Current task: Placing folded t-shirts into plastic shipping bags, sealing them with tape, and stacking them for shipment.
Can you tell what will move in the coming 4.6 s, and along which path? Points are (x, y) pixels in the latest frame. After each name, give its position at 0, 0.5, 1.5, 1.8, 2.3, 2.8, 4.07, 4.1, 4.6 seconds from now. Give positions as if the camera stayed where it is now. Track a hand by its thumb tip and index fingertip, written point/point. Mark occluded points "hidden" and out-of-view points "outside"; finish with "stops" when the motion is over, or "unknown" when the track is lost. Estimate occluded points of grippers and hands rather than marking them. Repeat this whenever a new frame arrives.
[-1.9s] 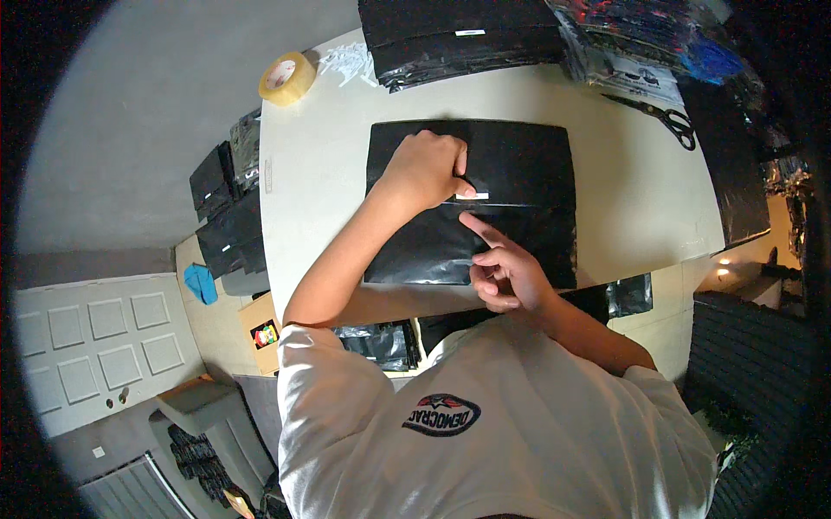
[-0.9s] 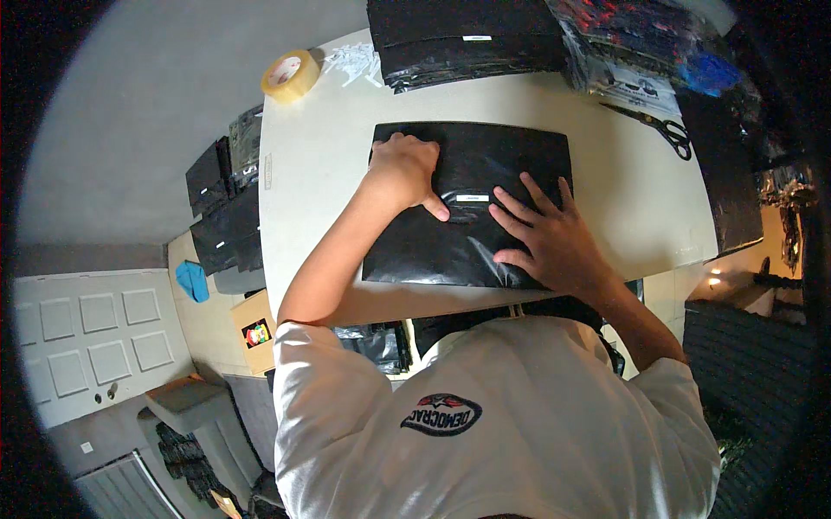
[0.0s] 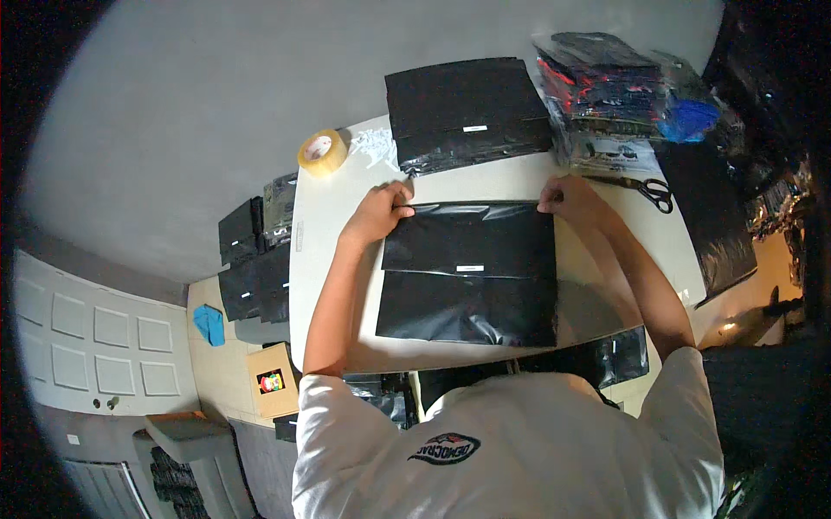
sealed black package with white label: (469, 272) (481, 212) (456, 80) (459, 88) (462, 85) (459, 81) (463, 100) (466, 98) (473, 101)
left hand: (411, 211)/(404, 202) (381, 159)/(378, 152) (421, 140)/(418, 134) (421, 143)/(417, 140) (411, 137)/(412, 136) (405, 122)/(409, 122) (404, 115)/(389, 108) (406, 113)/(391, 107) (454, 216)/(460, 207)
right hand: (540, 209)/(545, 201) (561, 128)/(559, 126) (532, 117)/(521, 107) (544, 124)/(539, 118) (541, 116)/(537, 115) (535, 112)/(533, 113) (528, 128)/(539, 122) (525, 124)/(538, 113) (595, 180)/(595, 178)

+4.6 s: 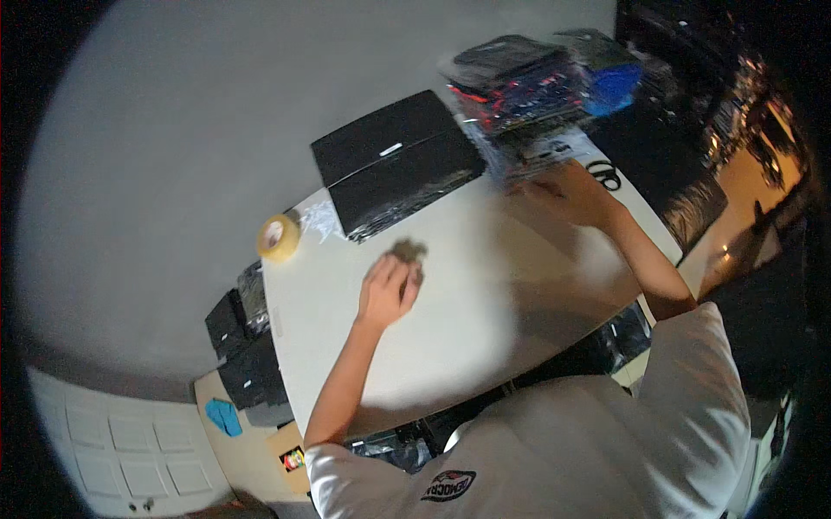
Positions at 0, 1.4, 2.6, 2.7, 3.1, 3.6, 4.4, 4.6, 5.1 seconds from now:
large black plastic shipping bag: (658, 166) (658, 166) (661, 165) (659, 166) (664, 161) (669, 166) (541, 217) (524, 257) (485, 302)
left hand: (406, 269)/(409, 259) (380, 275)/(384, 265) (380, 274)/(384, 261) (381, 274)/(384, 262) (387, 273)/(391, 261) (387, 276)/(391, 263) (373, 265)/(398, 260) (384, 272)/(406, 277) (409, 296)/(398, 281)
right hand: (526, 189)/(527, 186) (673, 269)/(679, 263) (699, 251)/(688, 251) (705, 244)/(696, 247) (727, 226)/(718, 226) (718, 214)/(712, 212) (455, 259)/(470, 245) (421, 335)/(439, 319) (498, 203)/(507, 197)

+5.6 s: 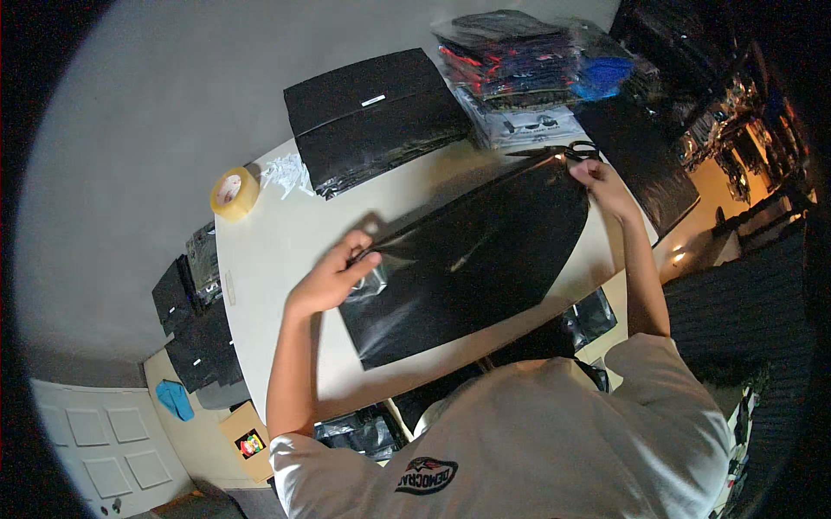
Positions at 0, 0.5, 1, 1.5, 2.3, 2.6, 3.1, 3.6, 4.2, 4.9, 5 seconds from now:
large black plastic shipping bag: (467, 262) (416, 256) (390, 256) (398, 236) (408, 273) (402, 272) (403, 275) (385, 276) (393, 278) stops
folded black t-shirt in clear wrap: (501, 29) (501, 29) (501, 29) (501, 29) (501, 29) (501, 29) (501, 27) (450, 273) (516, 248) (564, 202) (551, 208)
left hand: (376, 260)/(365, 253) (320, 252)/(308, 234) (295, 262)/(286, 255) (274, 258)/(264, 244) (283, 271)/(266, 242) (275, 275)/(263, 246) (282, 276)/(269, 245) (274, 273)/(265, 244) (300, 242)/(290, 210) unknown
right hand: (569, 171)/(571, 176) (532, 206)/(545, 202) (519, 220)/(525, 208) (535, 202)/(527, 199) (545, 242)/(553, 239) (550, 160)/(559, 157) (540, 46)/(535, 39) (458, 255)/(457, 234) (561, 224)/(552, 210) (598, 218)/(593, 202) (591, 220)/(584, 201)

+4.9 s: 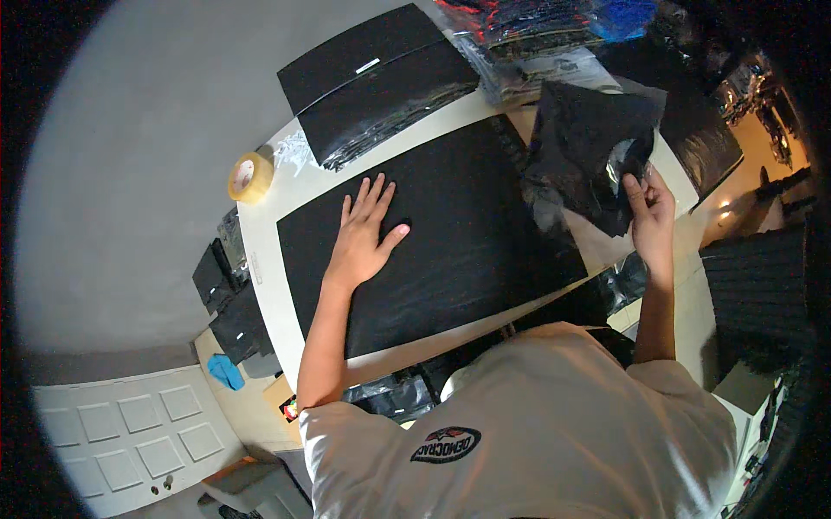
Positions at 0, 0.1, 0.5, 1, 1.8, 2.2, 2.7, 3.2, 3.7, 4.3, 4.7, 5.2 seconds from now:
large black plastic shipping bag: (413, 238) (413, 238) (414, 235) (422, 236) (421, 236) (418, 239) (413, 237) (402, 237) (395, 241) (359, 254) (366, 254) (373, 255)
folded black t-shirt in clear wrap: (591, 156) (576, 163) (557, 195) hidden hidden hidden hidden hidden hidden hidden hidden hidden
right hand: (628, 176)/(622, 157) (620, 178)/(613, 156) (589, 179)/(582, 159) (549, 192)/(541, 178) (560, 246)/(525, 167) (559, 250)/(526, 164) (543, 260)/(517, 163) (530, 257)/(502, 174) unknown

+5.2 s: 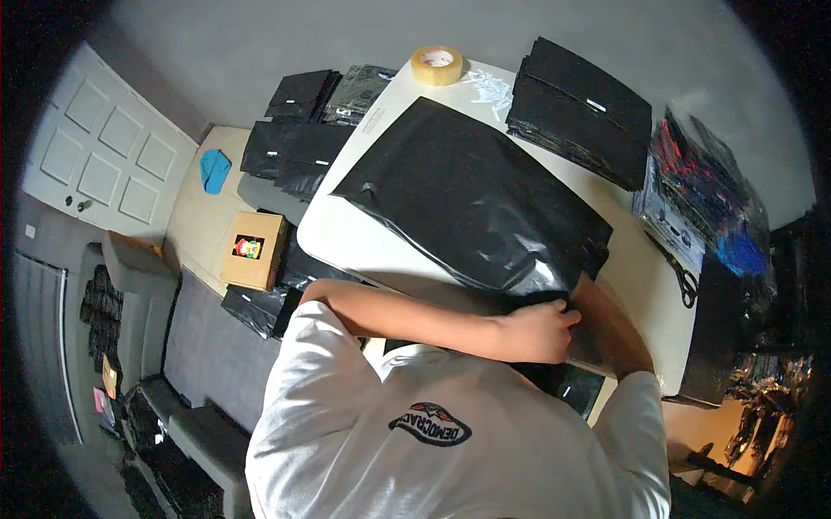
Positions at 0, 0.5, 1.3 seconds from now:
left hand: (544, 350)/(540, 346) (546, 351)/(544, 346) (534, 203)/(539, 186)

